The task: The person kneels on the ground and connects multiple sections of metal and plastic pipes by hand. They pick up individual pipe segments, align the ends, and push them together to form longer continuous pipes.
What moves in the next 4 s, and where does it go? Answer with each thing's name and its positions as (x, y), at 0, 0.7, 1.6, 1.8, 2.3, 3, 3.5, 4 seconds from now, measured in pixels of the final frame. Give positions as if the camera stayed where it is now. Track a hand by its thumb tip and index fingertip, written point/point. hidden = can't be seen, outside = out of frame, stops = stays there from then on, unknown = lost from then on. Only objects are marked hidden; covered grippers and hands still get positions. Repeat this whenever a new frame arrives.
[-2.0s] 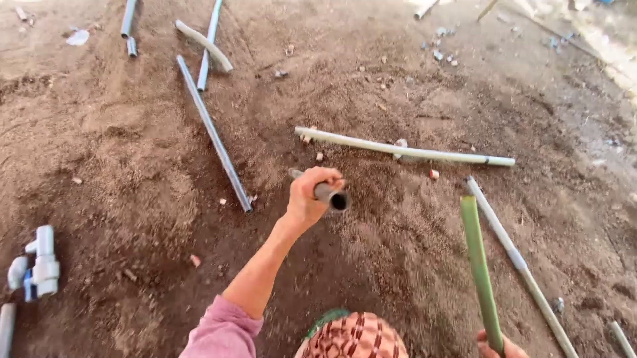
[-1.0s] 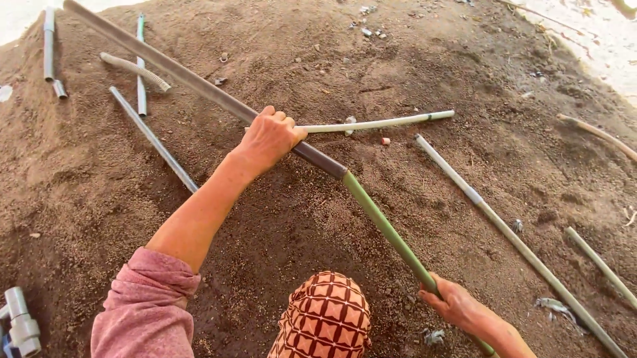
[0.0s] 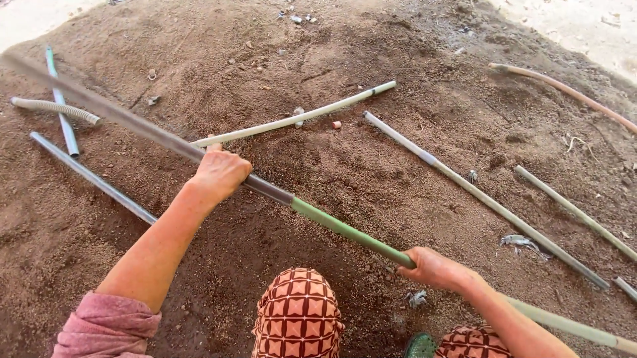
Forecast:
dark gray pipe: (159, 134) (184, 191) (236, 161) (250, 160) (254, 129) (268, 154) (270, 158) (291, 174)
green and gray multi-section pipe: (518, 307) (563, 301) (598, 328) (588, 337) (564, 334) (532, 330) (523, 326) (518, 341)
left hand: (235, 179)/(238, 182) (249, 213)/(250, 210) (299, 195)/(303, 196) (299, 199)/(309, 186) (331, 180)/(332, 179) (318, 175)/(330, 185) (319, 181)/(335, 189) (325, 188)/(339, 198)
right hand: (402, 274)/(408, 279) (424, 272)/(425, 270) (425, 263)/(429, 257) (417, 261)/(420, 256) (404, 244)/(408, 244) (457, 308)/(470, 281) (458, 303)/(467, 296) (427, 304)/(430, 295)

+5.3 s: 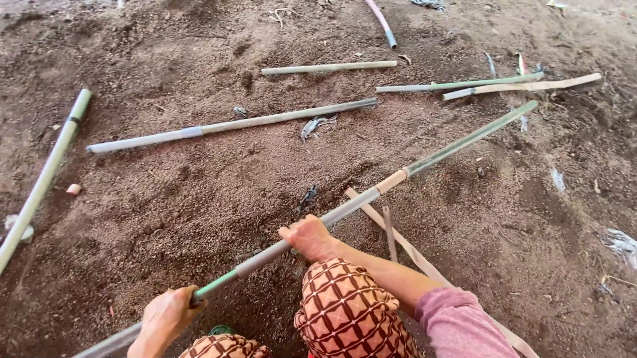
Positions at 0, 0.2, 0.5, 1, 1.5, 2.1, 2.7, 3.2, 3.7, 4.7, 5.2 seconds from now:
dark gray pipe: (119, 340) (110, 343) (126, 328) (122, 333) outside outside outside outside outside outside outside
green and gray multi-section pipe: (373, 194) (379, 190) (386, 188) (386, 185) (389, 151) (391, 153) (402, 138) (411, 161) (400, 170) (328, 187) (287, 211)
left hand: (202, 307)/(194, 307) (206, 299)/(202, 299) (214, 290)/(209, 286) (226, 285)/(223, 280) (224, 283)/(213, 277) (217, 284)/(203, 278) (213, 286)/(205, 282) (211, 269)/(199, 263) (228, 256)/(220, 253) (198, 287)/(183, 289) (155, 317)/(143, 318)
right hand: (287, 240)/(292, 239) (289, 238)/(294, 236) (289, 245)/(293, 240) (292, 243)/(288, 239) (292, 229)/(288, 217) (269, 238)/(260, 225) (256, 223)/(249, 218) (268, 238)/(265, 227) (269, 240)/(258, 225) (251, 258)/(250, 237) (332, 198)/(330, 183)

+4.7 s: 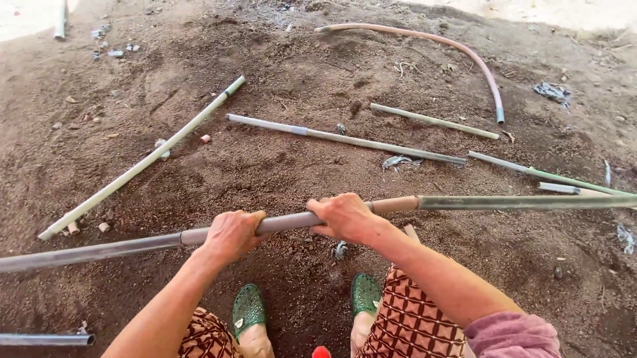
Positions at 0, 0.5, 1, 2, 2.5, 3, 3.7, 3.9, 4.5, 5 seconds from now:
dark gray pipe: (80, 255) (69, 257) (103, 261) (114, 243) (129, 241) (126, 252) (99, 261) (97, 268) (119, 271) (149, 219)
green and gray multi-section pipe: (398, 204) (353, 211) (327, 218) (328, 227) (328, 235) (332, 243) (350, 241) (355, 245) (376, 235) (345, 231)
left hand: (264, 236)/(254, 231) (226, 242)/(219, 239) (220, 256)/(220, 244) (309, 238)/(304, 235) (308, 244)/(302, 239) (297, 258)/(292, 253) (263, 265)/(256, 258) (264, 265)/(262, 265) (303, 256)/(299, 257) (260, 228)/(257, 226)
right hand: (314, 230)/(320, 214) (396, 218)/(398, 206) (355, 217)/(351, 210) (354, 233)/(354, 225) (341, 240)/(340, 232) (347, 248)/(347, 240) (361, 248)/(361, 242) (363, 256)/(360, 246) (333, 261)/(319, 244) (362, 239)/(357, 229)

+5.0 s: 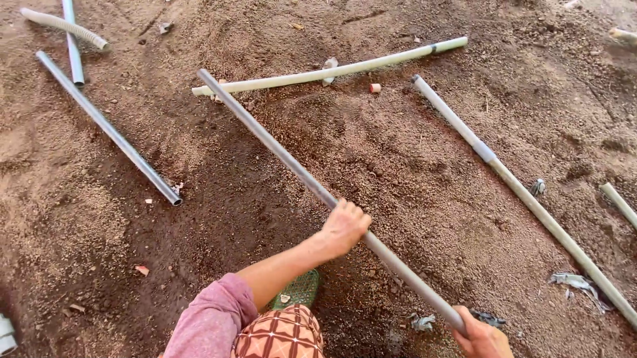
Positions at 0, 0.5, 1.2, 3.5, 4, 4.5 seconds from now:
dark gray pipe: (274, 145) (302, 178) (344, 212) (348, 212) (341, 218) (336, 219)
green and gray multi-section pipe: (438, 302) (428, 304) (455, 318) (441, 300) hidden hidden
off-white pipe with dark band: (330, 73) (330, 73) (330, 73) (330, 73) (309, 74) (337, 93)
left hand: (360, 234)/(360, 229) (383, 258)/(373, 253) (266, 221)/(264, 228) (158, 143)/(169, 127) (238, 102)/(236, 80) (269, 148)/(263, 142)
right hand: (449, 330)/(453, 313) (430, 328)/(435, 309) (463, 339)/(466, 328) (415, 273)/(412, 274) unknown

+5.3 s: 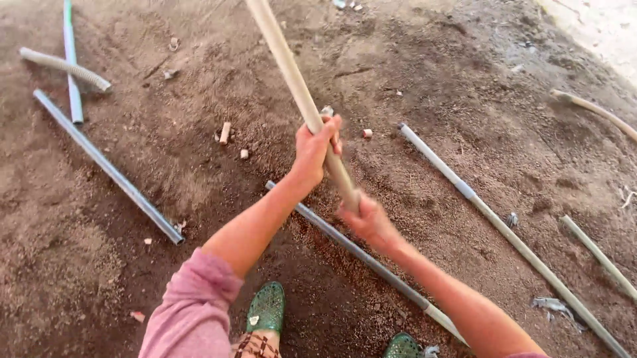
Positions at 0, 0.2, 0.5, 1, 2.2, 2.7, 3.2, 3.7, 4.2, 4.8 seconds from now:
dark gray pipe: (348, 245) (348, 245) (348, 245) (348, 245) (338, 247) (346, 250) (357, 283) (428, 318) (448, 305) (445, 309)
green and gray multi-section pipe: (448, 324) (448, 324) (448, 324) (448, 324) outside outside outside outside outside outside
off-white pipe with dark band: (289, 70) (267, 83) (288, 69) (256, 74) (173, 171) (198, 167) (219, 164) (237, 161) (262, 171) (247, 176)
left hand: (341, 121)/(335, 126) (324, 109)/(319, 113) (334, 92)/(326, 96) (317, 112)/(313, 114) (216, 186)/(209, 196) unknown
right hand: (339, 211)/(340, 207) (349, 198)/(351, 186) (355, 204)/(349, 193) (363, 221)/(357, 190) (383, 289)/(384, 277) (398, 298)/(399, 285) (423, 337)/(420, 335) outside (379, 259)/(387, 240) (368, 277)/(376, 269)

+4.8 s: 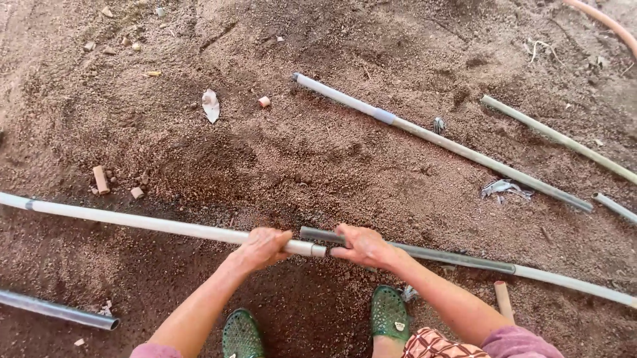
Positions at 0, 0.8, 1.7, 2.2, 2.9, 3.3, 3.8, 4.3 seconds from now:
dark gray pipe: (410, 251) (418, 233) (424, 244) (425, 243) (426, 244) (414, 237) stops
green and gray multi-section pipe: (592, 289) (591, 285) (584, 285) (570, 282) (539, 272) hidden hidden hidden
off-white pipe with dark band: (149, 223) (147, 196) (136, 171) (129, 193) (107, 182) (99, 179) (120, 183) (106, 189)
left hand: (284, 252)/(283, 245) (274, 205)/(271, 203) (272, 209)/(274, 211) (276, 210)/(278, 214) (279, 209)/(281, 212) (286, 213)/(283, 211) (292, 214)/(288, 211) (286, 211)/(284, 208)
right hand: (331, 254)/(337, 240) (378, 230)/(373, 217) (374, 240)/(373, 227) (375, 241)/(371, 225) (376, 240)/(374, 228) (379, 236)/(380, 229) stops

